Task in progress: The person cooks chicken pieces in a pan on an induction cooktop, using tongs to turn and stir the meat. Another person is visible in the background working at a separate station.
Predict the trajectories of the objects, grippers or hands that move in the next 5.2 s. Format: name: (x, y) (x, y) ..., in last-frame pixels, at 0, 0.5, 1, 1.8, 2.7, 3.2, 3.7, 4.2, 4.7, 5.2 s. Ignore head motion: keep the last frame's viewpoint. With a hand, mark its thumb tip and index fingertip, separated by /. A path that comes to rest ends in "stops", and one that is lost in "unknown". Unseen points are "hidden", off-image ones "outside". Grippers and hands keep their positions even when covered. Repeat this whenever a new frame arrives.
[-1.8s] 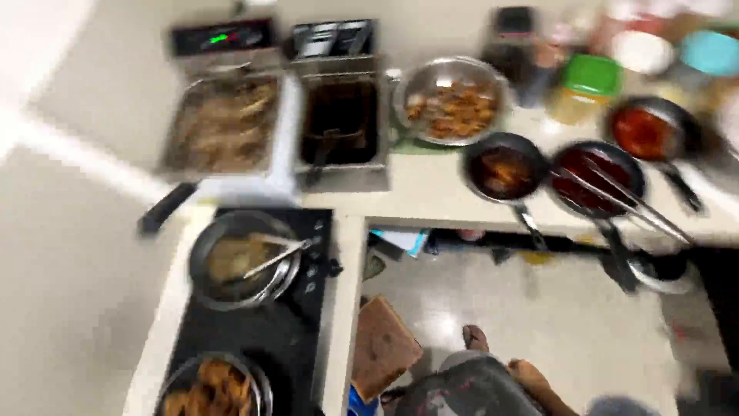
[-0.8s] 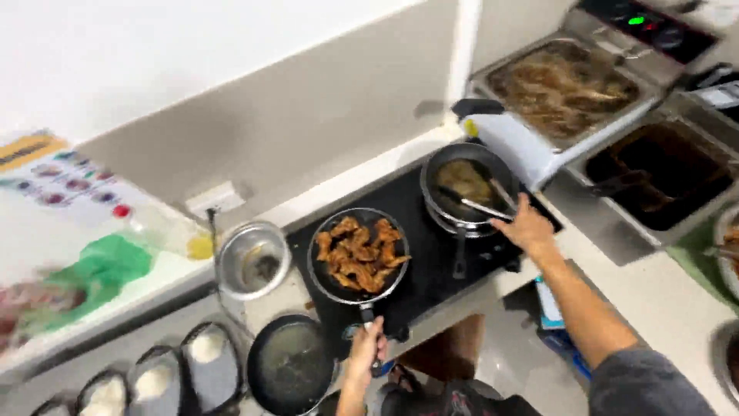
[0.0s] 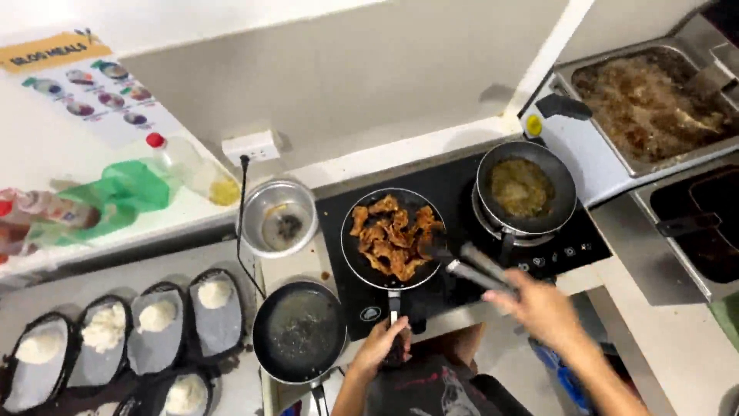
metal tongs with black tips: (473, 268) (452, 269) (447, 269) (451, 259) (434, 237) (449, 242) (458, 236) (461, 253) stops
left hand: (407, 314)/(409, 327) (406, 314)/(407, 328) (401, 313)/(400, 326) (398, 314)/(398, 327) (394, 315)/(387, 327) (392, 310)/(386, 322) (393, 310)/(389, 321) (393, 310)/(386, 322) (393, 310)/(386, 323) (375, 316)/(374, 321)
right hand: (490, 293)/(505, 273) (469, 287)/(471, 259) (463, 288)/(463, 267) (467, 288)/(473, 265) (438, 261)/(455, 242) (453, 269)/(470, 252) (462, 265)/(480, 249) (464, 276)/(484, 264) (461, 274)/(481, 263) (462, 278)/(459, 273)

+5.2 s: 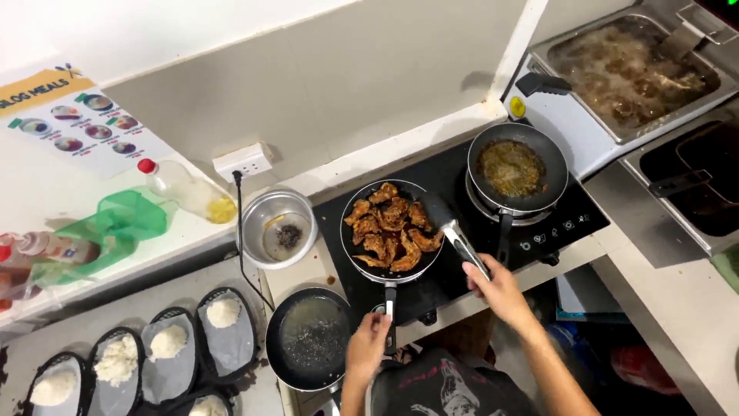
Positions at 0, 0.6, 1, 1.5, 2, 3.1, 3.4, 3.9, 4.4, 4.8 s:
metal tongs with black tips: (458, 243) (460, 268) (480, 270) (683, 287) (724, 322) (394, 237) (400, 246) (449, 235) (499, 264) (499, 256)
left hand: (386, 314)/(386, 320) (460, 350)/(447, 361) (473, 357)/(465, 372) (483, 368)/(475, 369) (379, 325)/(375, 336) (400, 314)/(403, 328) (400, 313)/(405, 327) (381, 317)/(384, 325) (469, 356)/(453, 374) (477, 342)/(474, 360)
right hand: (467, 266)/(463, 262) (449, 297)/(443, 298) (467, 294)/(466, 297) (632, 295)/(628, 304) (690, 320)/(701, 337) (404, 254)/(404, 226) (414, 268)/(419, 242) (455, 260)/(456, 267) (477, 292)/(473, 292) (482, 287)/(476, 284)

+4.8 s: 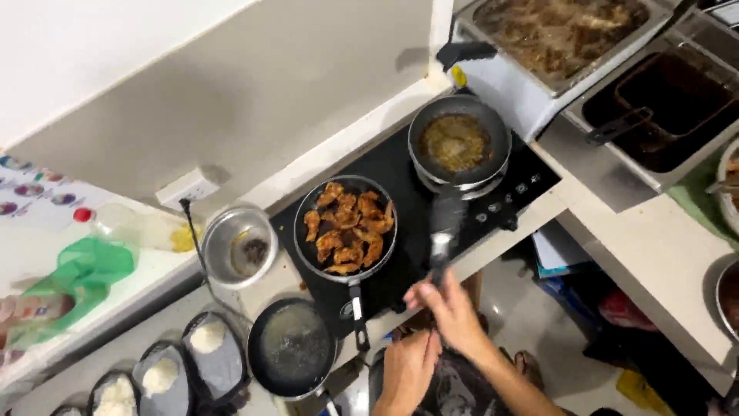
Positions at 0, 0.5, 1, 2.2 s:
metal tongs with black tips: (441, 248) (425, 241) (409, 258) (373, 263)
frying pan holding chicken: (345, 228) (345, 228) (345, 228) (340, 242)
right hand: (423, 285)/(421, 282) (442, 273)/(441, 263) (423, 285)/(427, 269) (392, 280)/(388, 251)

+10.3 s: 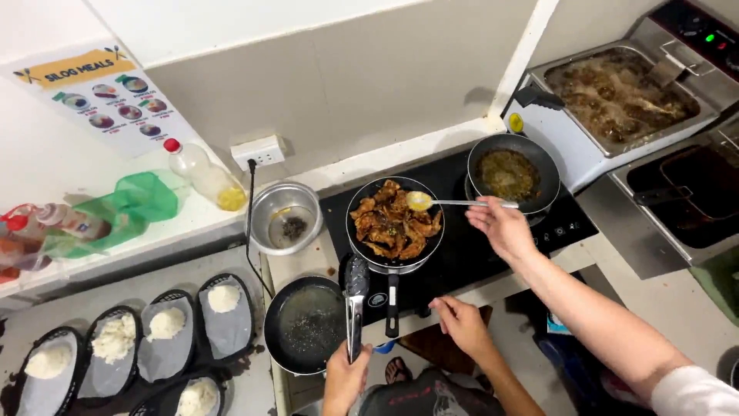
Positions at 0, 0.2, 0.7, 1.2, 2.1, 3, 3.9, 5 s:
metal tongs with black tips: (354, 310) (364, 308) (417, 307) (442, 258) (438, 250) (463, 205) (452, 225) (440, 231)
left hand: (369, 346)/(366, 356) (377, 347)/(374, 354) (434, 364)/(433, 367) (373, 317)/(372, 329) (399, 311)/(403, 310) (405, 303)/(405, 315) (404, 306)/(405, 319) (403, 308)/(403, 321)
right hand: (437, 302)/(429, 312) (422, 316)/(408, 321) (414, 326)/(402, 329) (449, 277)/(458, 282) (449, 267)/(460, 257) (472, 224)/(479, 210) (458, 242)/(478, 242) (448, 252)/(467, 240)

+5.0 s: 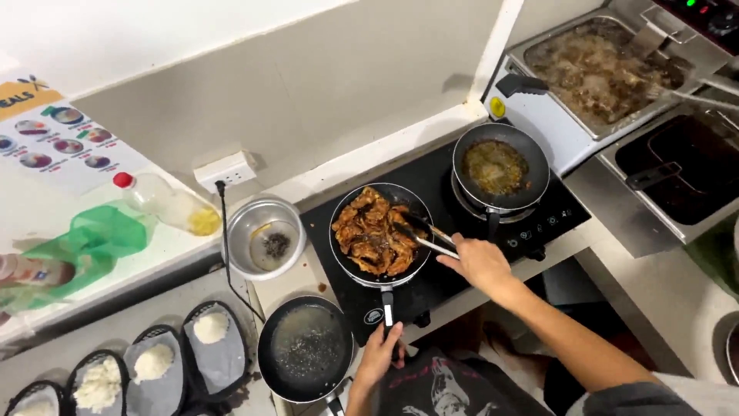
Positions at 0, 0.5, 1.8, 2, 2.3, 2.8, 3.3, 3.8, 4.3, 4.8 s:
right hand: (440, 260)/(459, 244) (444, 249)/(460, 239) (442, 249)/(460, 254) (441, 250)/(459, 255) (441, 250)/(458, 254) (445, 257)/(458, 255) (448, 257)/(468, 262) stops

